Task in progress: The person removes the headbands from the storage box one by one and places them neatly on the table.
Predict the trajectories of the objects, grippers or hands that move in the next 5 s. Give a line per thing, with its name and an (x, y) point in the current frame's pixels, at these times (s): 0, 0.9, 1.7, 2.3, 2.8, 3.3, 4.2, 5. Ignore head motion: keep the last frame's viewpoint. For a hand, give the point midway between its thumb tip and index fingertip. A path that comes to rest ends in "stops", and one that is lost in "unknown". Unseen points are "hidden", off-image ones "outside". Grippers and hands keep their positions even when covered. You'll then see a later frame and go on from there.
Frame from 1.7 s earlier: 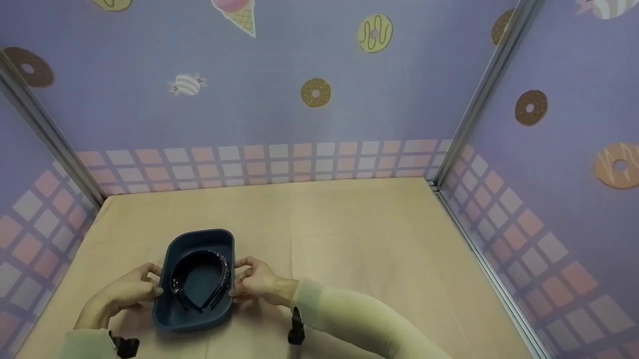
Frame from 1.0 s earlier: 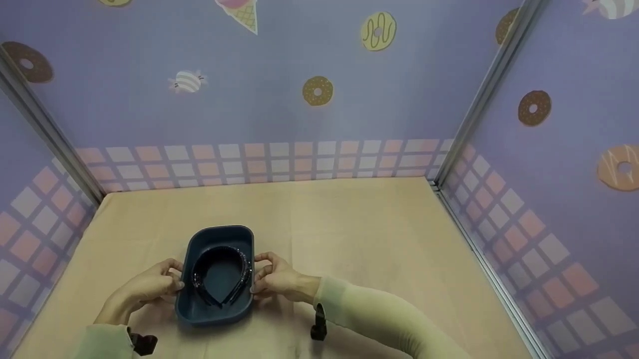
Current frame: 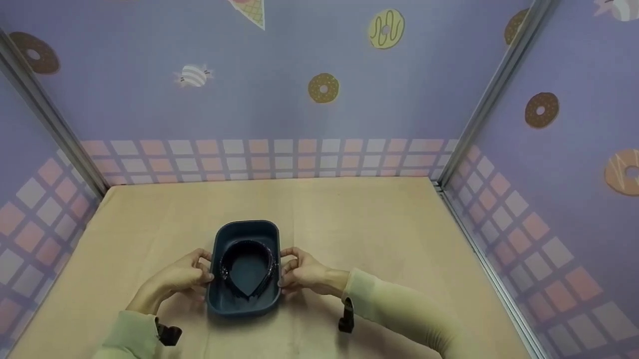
right hand: (275, 266) (285, 253) (262, 225) (245, 231) stops

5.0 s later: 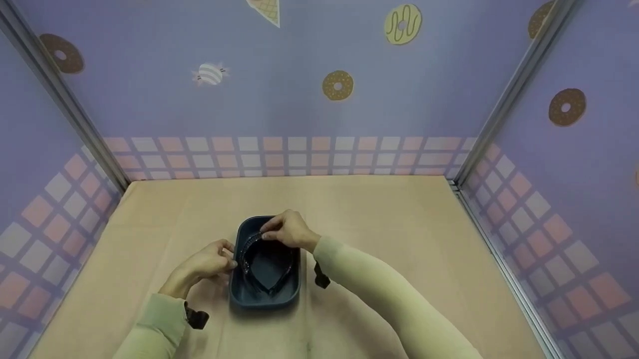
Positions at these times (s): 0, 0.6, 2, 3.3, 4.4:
black toothed headband: (270, 254) (271, 250) (314, 233) (326, 240) (333, 235)
right hand: (258, 230) (264, 223) (308, 208) (321, 214) (329, 213)

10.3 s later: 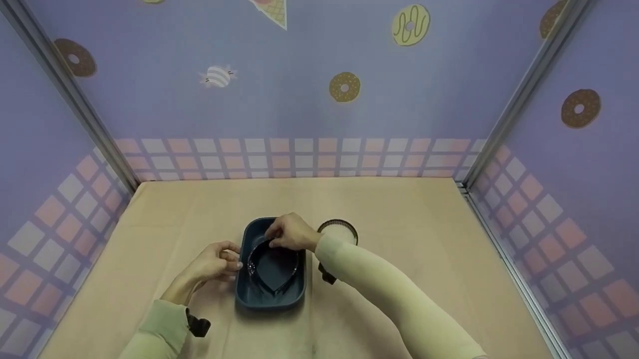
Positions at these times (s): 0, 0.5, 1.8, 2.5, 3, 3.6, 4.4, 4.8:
thin dark headband with rhinestones: (275, 260) (274, 261) (274, 259) (276, 256) (281, 254) (297, 243) (323, 236) (336, 237)
right hand: (264, 237) (266, 239) (265, 234) (268, 230) (273, 225) (289, 217) (314, 211) (327, 213)

